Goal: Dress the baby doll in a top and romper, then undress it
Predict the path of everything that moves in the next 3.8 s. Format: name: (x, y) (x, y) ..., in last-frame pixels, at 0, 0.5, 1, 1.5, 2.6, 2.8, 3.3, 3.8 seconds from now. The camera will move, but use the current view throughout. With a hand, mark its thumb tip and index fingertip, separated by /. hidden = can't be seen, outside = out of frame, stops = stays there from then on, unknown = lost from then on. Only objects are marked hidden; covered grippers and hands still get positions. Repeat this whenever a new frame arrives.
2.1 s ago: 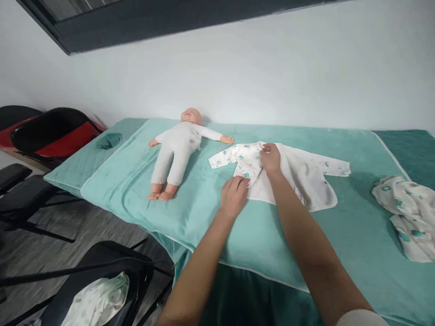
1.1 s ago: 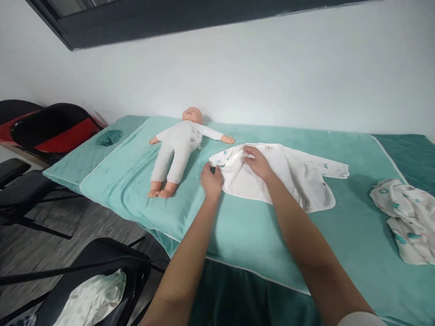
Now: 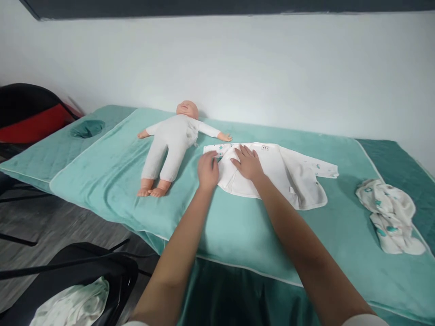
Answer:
white patterned long-sleeved baby top: (268, 168) (260, 175) (263, 176) stops
left hand: (215, 160)/(220, 154) (230, 190)/(236, 180) (233, 194)/(234, 193) (232, 193)/(232, 194) (231, 192)/(230, 195) (230, 191)/(230, 191) (225, 188)/(228, 187) (222, 183)/(224, 184)
right hand: (232, 159)/(235, 149) (262, 165)/(271, 156) (266, 185)/(273, 173) (271, 214)/(277, 200) (285, 205)/(284, 207) (286, 206)/(285, 208) (259, 179)/(267, 167) (255, 157)/(263, 149)

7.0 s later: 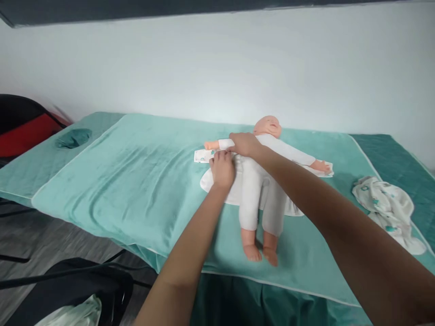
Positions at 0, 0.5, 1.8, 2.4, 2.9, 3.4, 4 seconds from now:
baby doll with white cloth body: (265, 166) (270, 169) (273, 164) (259, 159) (255, 162) (259, 162) (257, 152)
white patterned long-sleeved baby top: (237, 181) (240, 180) (238, 177) (289, 190) (289, 191) (245, 175) (285, 187)
left hand: (232, 160)/(233, 157) (217, 157)/(218, 156) (226, 157)/(226, 158) (239, 139)/(238, 142) (253, 142)/(251, 144) (251, 145)/(255, 143) (292, 156)/(292, 151)
right hand: (229, 149)/(232, 142) (229, 155)/(239, 154) (297, 149)/(299, 150) (280, 153)/(280, 144) (276, 158)/(274, 145) (278, 157)/(275, 149) (312, 149)/(311, 148)

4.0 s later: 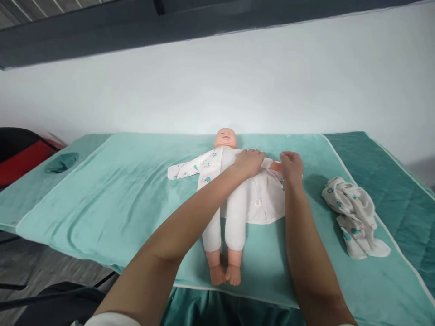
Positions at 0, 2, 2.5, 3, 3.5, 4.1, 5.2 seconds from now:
baby doll with white cloth body: (228, 163) (216, 164) (221, 178) stops
white patterned long-sleeved baby top: (262, 195) hidden (243, 192) (226, 176) (223, 177) (224, 180) (215, 181)
left hand: (261, 165)/(262, 159) (245, 170)/(246, 161) (236, 152)/(240, 153) (201, 170)/(206, 165) (199, 212)/(202, 204) (195, 210)/(198, 208) (187, 214)/(193, 206)

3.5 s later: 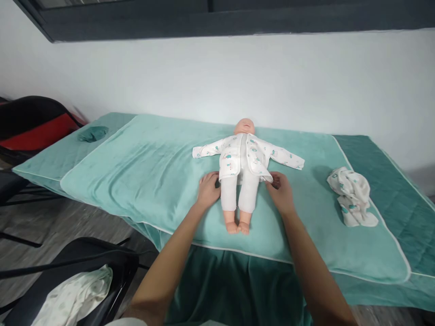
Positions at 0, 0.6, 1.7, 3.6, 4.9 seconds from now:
left hand: (221, 183)/(223, 177) (218, 181)/(221, 180) (211, 184)/(217, 177) (191, 156)/(193, 153) (191, 163)/(195, 155)
right hand: (265, 180)/(268, 174) (271, 183)/(270, 178) (248, 172)/(247, 175) (296, 160)/(301, 160) (268, 188)/(269, 178)

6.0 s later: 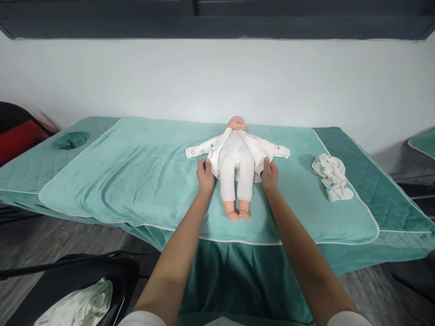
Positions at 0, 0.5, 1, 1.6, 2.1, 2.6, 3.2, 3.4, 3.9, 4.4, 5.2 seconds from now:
baby doll with white cloth body: (237, 152) (237, 152) (236, 150) (236, 138) (234, 132) stops
white patterned long-sleeved baby top: (257, 152) (258, 151) (256, 142) (254, 134) (252, 130) (255, 135) stops
right hand: (267, 159)/(265, 169) (267, 163)/(268, 158) (253, 151)/(253, 150) (252, 143)/(250, 140) (251, 140)/(249, 138) (267, 149)/(266, 146) (274, 150)/(278, 146) (277, 146)/(284, 143) (282, 144)/(284, 140) (285, 145)/(289, 139) (250, 165)/(251, 162)

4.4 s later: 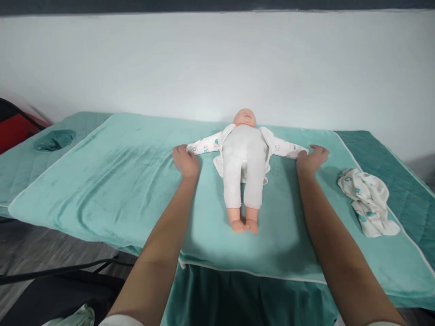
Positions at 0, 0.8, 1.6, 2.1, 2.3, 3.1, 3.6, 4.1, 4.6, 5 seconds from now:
white patterned long-sleeved baby top: (270, 142) (272, 147) (274, 155) (274, 155) (277, 157) (304, 212) (304, 212) hidden hidden hidden
white romper with teal print: (366, 199) (366, 199) (366, 199) (366, 199) (366, 199) (266, 197) (266, 219) (220, 190) (245, 184) (227, 238)
left hand: (188, 153)/(188, 146) (222, 178)/(225, 172) (211, 170)/(211, 175) (214, 177)/(216, 170) (214, 183)/(217, 174) (265, 242)/(254, 209) (215, 238)/(206, 220) unknown
right hand: (304, 154)/(309, 147) (261, 180)/(261, 176) (278, 182)/(281, 179) (276, 181)/(277, 182) (323, 192)/(330, 180) (288, 229)/(284, 226) (311, 276)/(287, 244) unknown

